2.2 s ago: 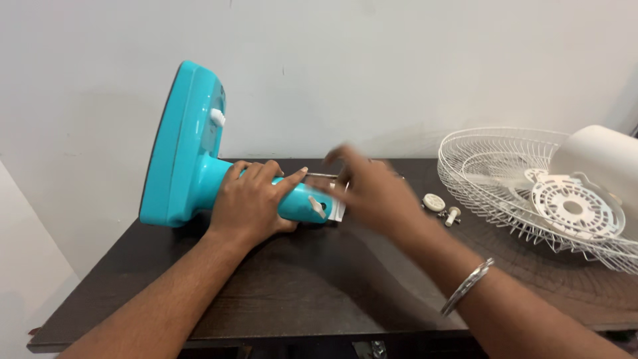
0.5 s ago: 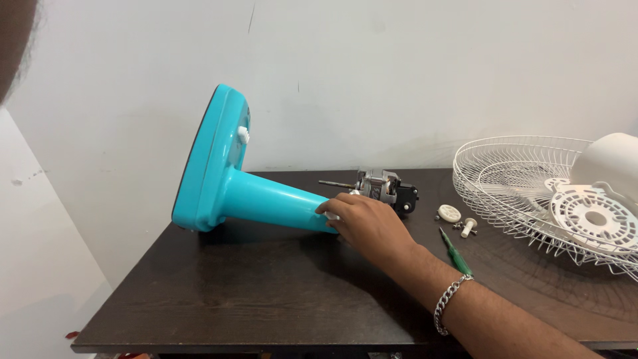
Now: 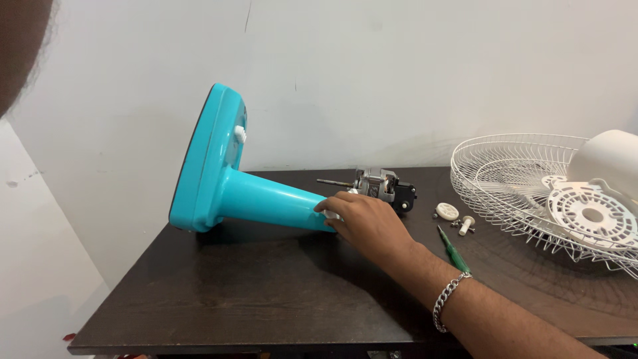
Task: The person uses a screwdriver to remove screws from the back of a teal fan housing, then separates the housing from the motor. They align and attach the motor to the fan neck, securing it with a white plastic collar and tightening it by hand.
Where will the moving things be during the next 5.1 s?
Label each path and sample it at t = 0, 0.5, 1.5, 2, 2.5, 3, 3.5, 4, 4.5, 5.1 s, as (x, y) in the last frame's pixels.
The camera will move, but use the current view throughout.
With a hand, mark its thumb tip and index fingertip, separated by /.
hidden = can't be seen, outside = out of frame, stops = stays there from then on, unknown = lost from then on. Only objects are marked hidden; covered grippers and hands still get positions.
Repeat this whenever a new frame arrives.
right hand: (327, 223)/(320, 209) (325, 222)/(321, 207) (319, 222)/(341, 204) (316, 220)/(325, 204) (319, 225)/(340, 217) (330, 223)/(319, 205) (319, 224)/(337, 209) (321, 218)/(329, 210) (329, 228)/(315, 211) (321, 220)/(337, 214)

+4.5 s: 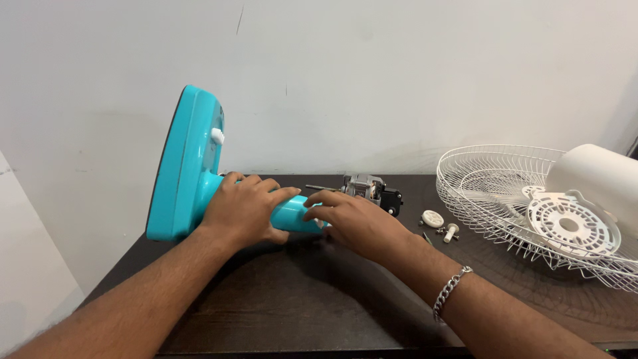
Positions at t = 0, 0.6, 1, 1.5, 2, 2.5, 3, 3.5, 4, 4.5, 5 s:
right hand: (319, 235)/(306, 217) (312, 226)/(328, 221) (312, 239)/(307, 210) (309, 223)/(315, 206) (307, 230)/(328, 230) (307, 225)/(323, 227) (320, 236)/(310, 222) (312, 237)/(324, 218) (311, 230)/(317, 209) (307, 230)/(331, 236) (313, 228)/(316, 214)

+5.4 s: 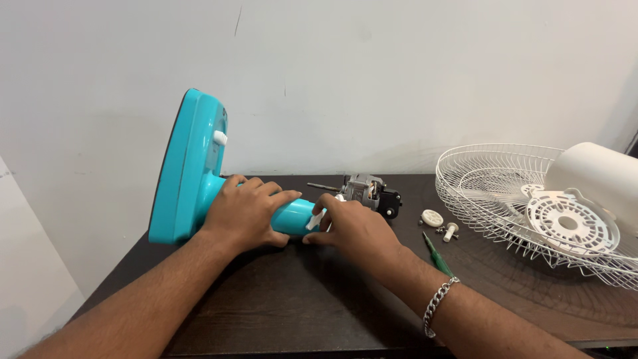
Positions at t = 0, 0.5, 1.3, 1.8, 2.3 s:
right hand: (308, 233)/(320, 216) (311, 242)/(324, 221) (308, 233)/(325, 216) (317, 207)/(322, 234) (316, 211)/(323, 204)

